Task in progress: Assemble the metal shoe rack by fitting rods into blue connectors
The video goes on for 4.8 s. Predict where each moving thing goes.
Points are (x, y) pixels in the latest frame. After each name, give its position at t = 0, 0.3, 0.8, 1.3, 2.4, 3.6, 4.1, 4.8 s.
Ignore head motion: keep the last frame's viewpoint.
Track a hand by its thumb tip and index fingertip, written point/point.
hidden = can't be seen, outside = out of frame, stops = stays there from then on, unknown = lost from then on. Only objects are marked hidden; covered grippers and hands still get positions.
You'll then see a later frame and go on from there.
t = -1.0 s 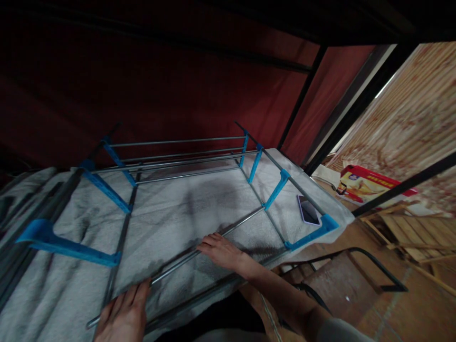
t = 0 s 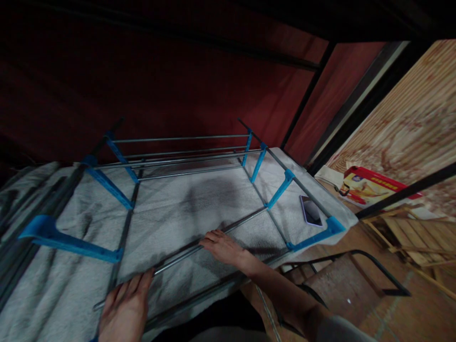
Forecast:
grey metal rod: (202, 244) (197, 247) (198, 243) (210, 234) (213, 232) (207, 230) stops
left hand: (137, 294)/(151, 274) (139, 289)/(153, 271) (146, 287)/(155, 264) outside (120, 269)/(121, 253) unknown
right hand: (206, 248)/(201, 248) (201, 253)/(198, 248) (173, 258)/(161, 256) (184, 245)/(172, 243) (179, 246)/(170, 242) (175, 243)/(171, 234) (267, 226)/(265, 220) (272, 216)/(266, 210)

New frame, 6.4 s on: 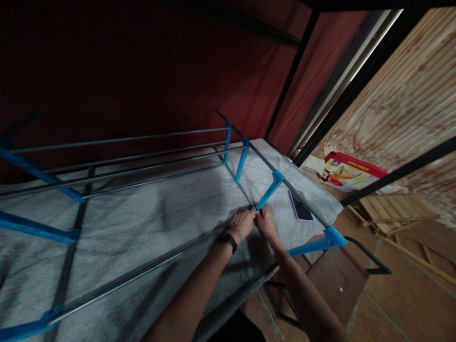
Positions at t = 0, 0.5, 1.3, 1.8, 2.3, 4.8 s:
grey metal rod: (185, 247) (184, 246) (184, 247) (182, 249) (181, 249) (168, 258)
metal shoe rack frame with blue connectors: (178, 203) (178, 203) (178, 204) (177, 205) (176, 204) (166, 214)
left hand: (253, 216)/(256, 214) (252, 215)/(256, 212) (251, 216)/(256, 213) (249, 216)/(253, 212) (249, 216)/(253, 215) (97, 282)/(96, 267)
right hand: (258, 213)/(255, 208) (257, 212)/(254, 209) (257, 212)/(255, 210) (256, 214)/(254, 211) (257, 215)/(253, 212) (240, 207)/(237, 199)

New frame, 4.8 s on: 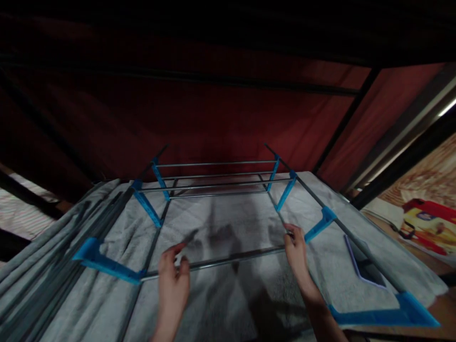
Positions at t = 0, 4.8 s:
left hand: (183, 258)/(183, 246) (162, 221)/(161, 222)

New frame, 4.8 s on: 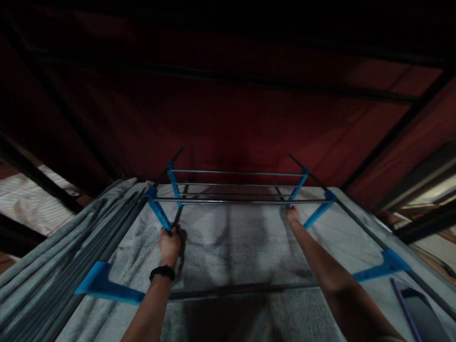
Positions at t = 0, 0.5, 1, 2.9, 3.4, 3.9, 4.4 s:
grey metal rod: hidden hidden hidden outside (236, 327) (240, 265) (236, 249)
left hand: (175, 229)/(174, 229) (187, 245)/(179, 241) unknown

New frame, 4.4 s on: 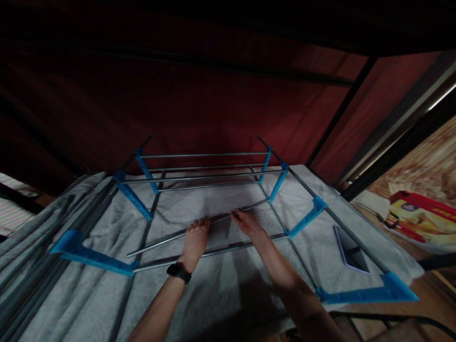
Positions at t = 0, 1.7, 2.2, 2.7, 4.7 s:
grey metal rod: (210, 222) (212, 211) (212, 211) (214, 210) (208, 213)
left hand: (203, 228)/(210, 221) (204, 217)/(211, 211) (209, 216)/(212, 212) (209, 215)/(211, 211) (201, 235)/(204, 220)
right hand: (236, 211)/(238, 211) (238, 209)/(237, 210) (230, 206)/(226, 206) (208, 208)/(201, 210) (241, 202)/(242, 189)

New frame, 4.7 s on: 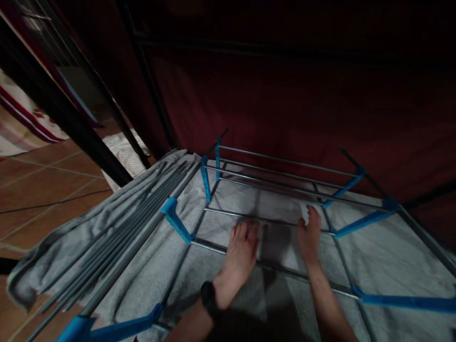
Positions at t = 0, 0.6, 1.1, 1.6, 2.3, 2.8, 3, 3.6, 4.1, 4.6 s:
grey metal rod: (267, 219) (267, 220) (265, 215) (262, 212) (263, 211) stops
left hand: (256, 240)/(261, 225) (162, 208)/(167, 200) (211, 201)/(214, 198) stops
right hand: (301, 220)/(306, 206) (215, 214)/(210, 209) (209, 208)/(210, 204) (210, 205)/(210, 205) (208, 202)/(210, 202) (206, 200)/(210, 204) (207, 200)/(210, 204) (210, 201)/(209, 201) (211, 202)/(211, 203) (212, 202)/(211, 204)

